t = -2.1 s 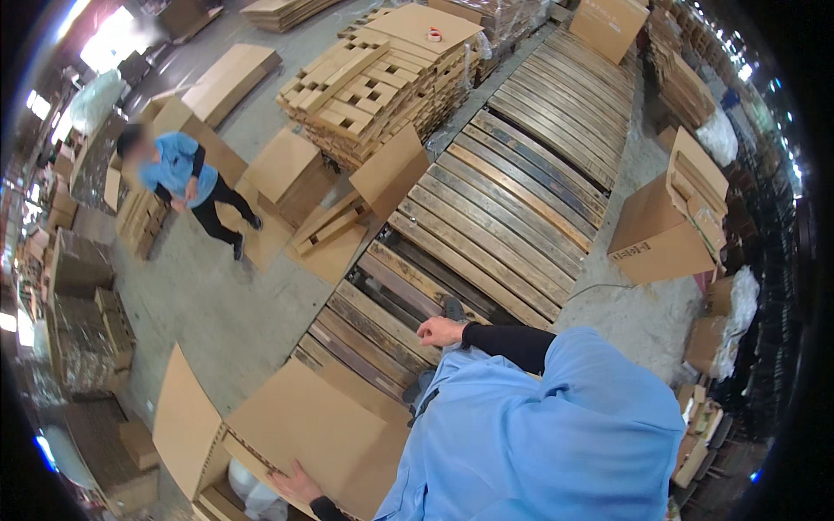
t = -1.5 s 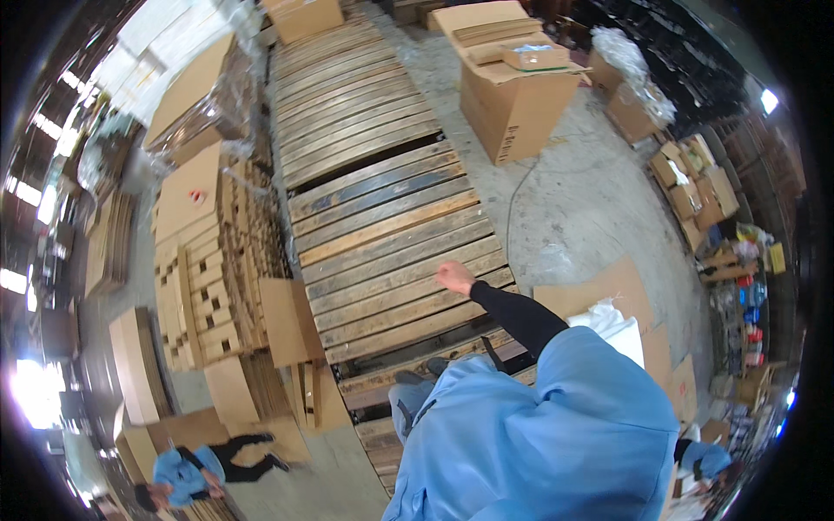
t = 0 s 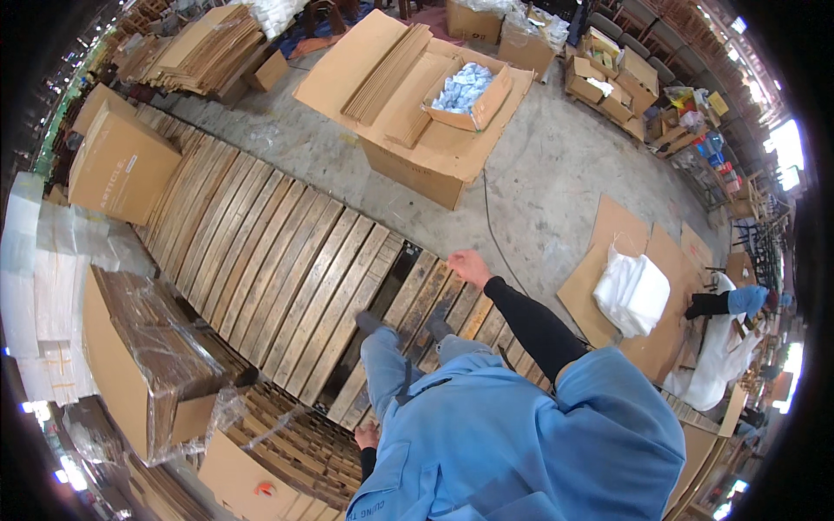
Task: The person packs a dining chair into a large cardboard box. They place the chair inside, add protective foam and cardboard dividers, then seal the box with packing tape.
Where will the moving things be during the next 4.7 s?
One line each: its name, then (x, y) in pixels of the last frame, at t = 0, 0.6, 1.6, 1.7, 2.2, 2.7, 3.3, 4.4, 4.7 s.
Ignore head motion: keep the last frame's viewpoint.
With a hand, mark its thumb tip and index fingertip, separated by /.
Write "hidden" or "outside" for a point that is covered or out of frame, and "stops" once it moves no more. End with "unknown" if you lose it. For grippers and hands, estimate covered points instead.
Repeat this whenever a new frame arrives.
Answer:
short cardboard edge protector: (407, 107) (407, 107) (407, 107) (407, 107) (407, 107) (412, 131) (410, 116) (253, 142) (258, 148)
left hand: (369, 417)/(356, 421) (217, 292)/(209, 296) (195, 225)/(193, 233) (200, 219)/(199, 226) (206, 214)/(206, 221) (214, 214)/(216, 220) (231, 196)/(232, 200) (257, 134)/(264, 150) (260, 142)/(268, 158)
right hand: (449, 267)/(452, 266) (383, 225)/(392, 227) (395, 155)/(410, 154) (381, 156)/(397, 150) (372, 159)/(395, 148) (379, 146)/(396, 146) (374, 140)/(368, 148) (367, 126)/(370, 131) (370, 124)/(379, 125)

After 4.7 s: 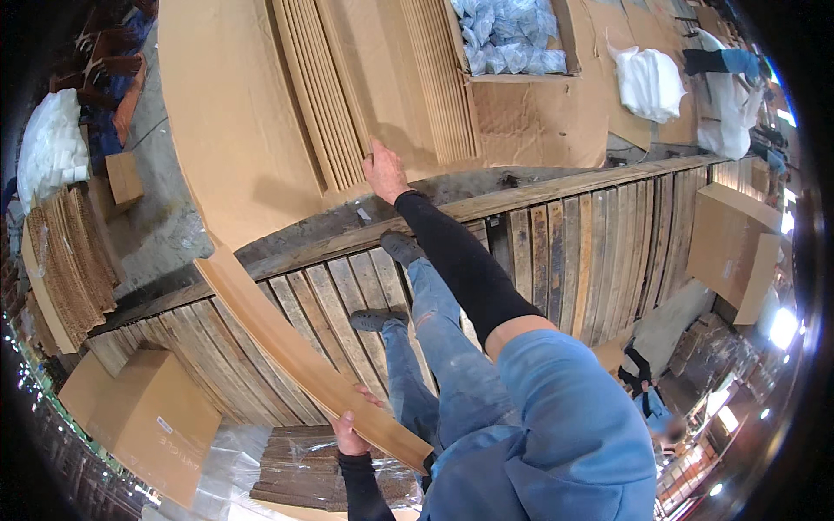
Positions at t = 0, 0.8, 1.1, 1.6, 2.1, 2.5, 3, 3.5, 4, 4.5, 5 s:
short cardboard edge protector: (297, 365) (398, 402) (518, 433) (732, 352) (785, 292) (773, 314) (758, 340) (772, 315) (767, 283) (771, 283) (766, 311)
long cardboard edge protector: (345, 72) (373, 225) (435, 326) (686, 238) (772, 225) (768, 293) (757, 336) (772, 312) (767, 280) stops
left hand: (345, 412)/(356, 388) (404, 388)/(380, 356) (499, 421)/(513, 381) (704, 358)/(697, 328) (751, 328)/(751, 307) (757, 339)/(760, 329) (754, 322)/(752, 320) (747, 277)/(746, 274) (740, 267)/(738, 267) (760, 273)/(757, 272) (780, 259)/(781, 255)
right hand: (366, 154)/(375, 140) (521, 416)/(522, 407) (541, 458)/(546, 444) (648, 406)/(652, 393) (734, 344)/(746, 335) (744, 341)/(748, 342) (754, 343)/(750, 340) (770, 316)/(767, 314) (767, 280)/(765, 286) (771, 283)/(770, 284) (764, 315)/(762, 313)

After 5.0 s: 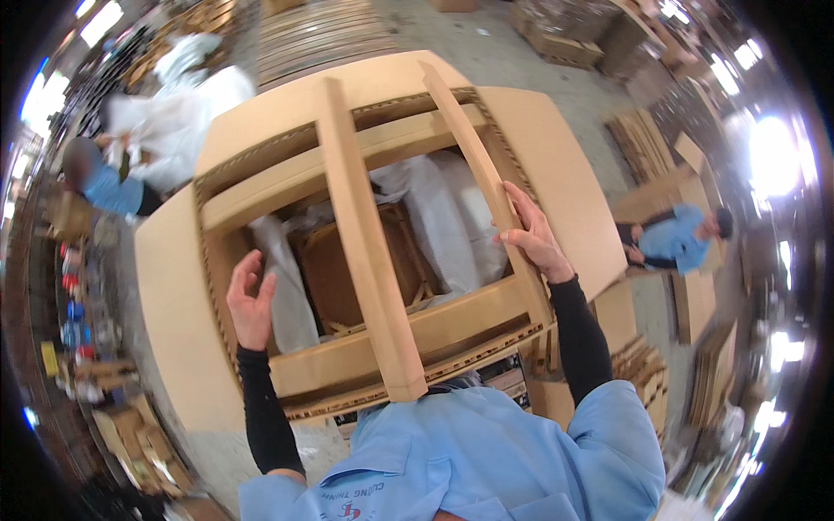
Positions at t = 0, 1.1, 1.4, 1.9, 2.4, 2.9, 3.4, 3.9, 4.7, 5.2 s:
short cardboard edge protector: (493, 182) (534, 191) (533, 200) (540, 221) (543, 225) (535, 230) (514, 199) stops
short cardboard edge protector: hidden hidden hidden hidden hidden hidden hidden hidden (377, 255) (404, 243)
long cardboard edge protector: (362, 234) (362, 234) (362, 234) (362, 234) (362, 234) (362, 234) (362, 234) (362, 234) (367, 247) (384, 233)
left hand: (271, 276)/(256, 254) (425, 155)/(425, 121) (421, 146)/(418, 121) (540, 313)/(525, 294) (539, 317)/(531, 299) (543, 317)/(527, 302) (538, 320)/(524, 303) (528, 313)/(516, 292) (390, 319)/(383, 304) (445, 317)/(421, 296)
right hand: (507, 237)/(505, 188) (554, 248)/(552, 201) (543, 243)/(543, 203) (544, 239)/(543, 203) (543, 240)/(542, 203) (534, 242)/(535, 209) (489, 180)/(494, 145) (480, 177)/(491, 137) (397, 229)/(393, 225) (390, 264)/(417, 213)

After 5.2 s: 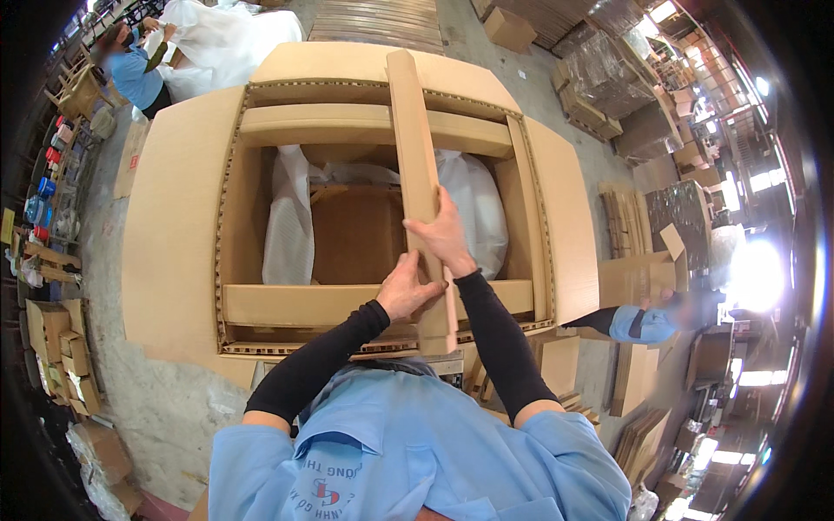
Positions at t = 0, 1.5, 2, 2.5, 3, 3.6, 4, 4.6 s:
short cardboard edge protector: (425, 208) (253, 233) (238, 228) (226, 248) (216, 240) (233, 211) (234, 206) (208, 198)
left hand: (443, 286)/(421, 263) (207, 358)/(186, 348) (251, 292)/(241, 278) (239, 300)/(227, 264) (225, 309)/(221, 282) (247, 243)/(235, 217) (242, 197)/(239, 176) (210, 205)/(214, 176)
right hand: (407, 222)/(443, 188) (245, 214)/(246, 212) (238, 215)/(238, 214) (275, 325)/(267, 293) (275, 331)/(270, 306) (275, 222)/(282, 188) (295, 153)/(273, 114) (291, 148)/(264, 118)

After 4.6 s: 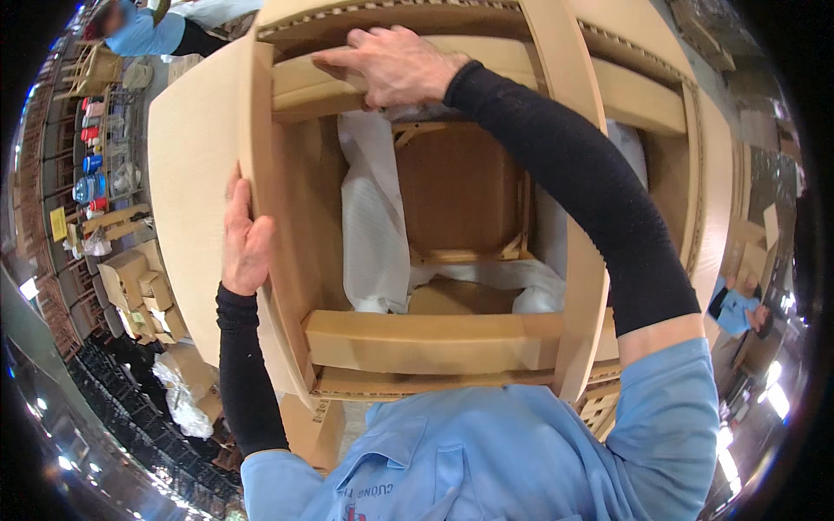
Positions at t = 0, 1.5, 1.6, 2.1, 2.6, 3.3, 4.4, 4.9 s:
short cardboard edge protector: (258, 208) (288, 208) (291, 210) (294, 229) (296, 233) (324, 282) (307, 370) (311, 308)
left hand: (263, 219)/(259, 169) (297, 210)/(291, 186) (306, 210)/(301, 185) (327, 193)/(326, 185) (320, 198)/(318, 187) (271, 221)/(248, 204) (285, 429)/(227, 386) (339, 333)/(310, 320)
right hand: (373, 94)/(319, 56) (368, 91)/(316, 62) (376, 99)/(325, 65) (323, 33)/outside (242, 37)/outside (250, 114)/(249, 66) (390, 350)/(373, 303) (386, 359)/(371, 309)

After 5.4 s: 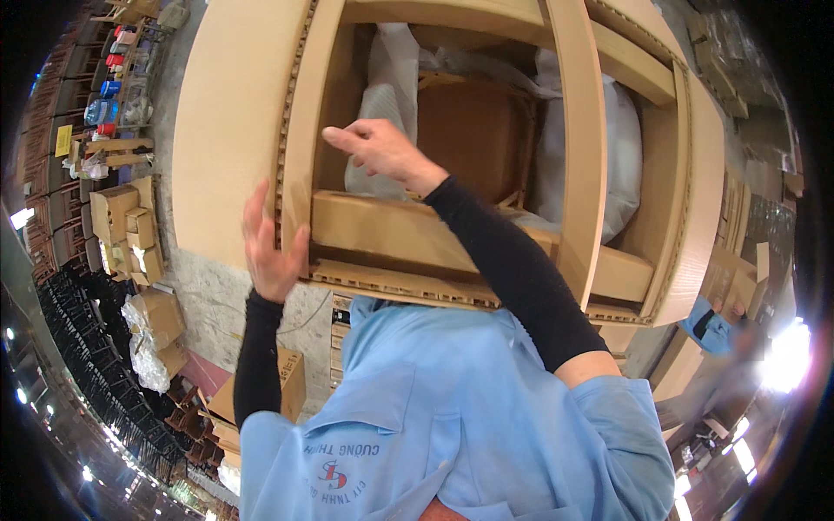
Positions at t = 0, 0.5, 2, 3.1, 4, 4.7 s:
short cardboard edge protector: (304, 124) (312, 102) (318, 117) (306, 102) (302, 110) (327, 103)
long cardboard edge protector: (585, 143) (585, 143) (585, 143) (585, 143) (585, 143) (563, 135)
left hand: (300, 224)/(273, 191) (335, 256)/(308, 256) (366, 57)/(332, 27) (337, 32)/(344, 14) (343, 120)/(324, 104) (358, 139)/(341, 128)
right hand: (325, 138)/(343, 148) (300, 116)/(312, 142) (300, 114)/(308, 123) (357, 98)/(370, 103) (627, 154)/(649, 126) (547, 165)/(594, 105)

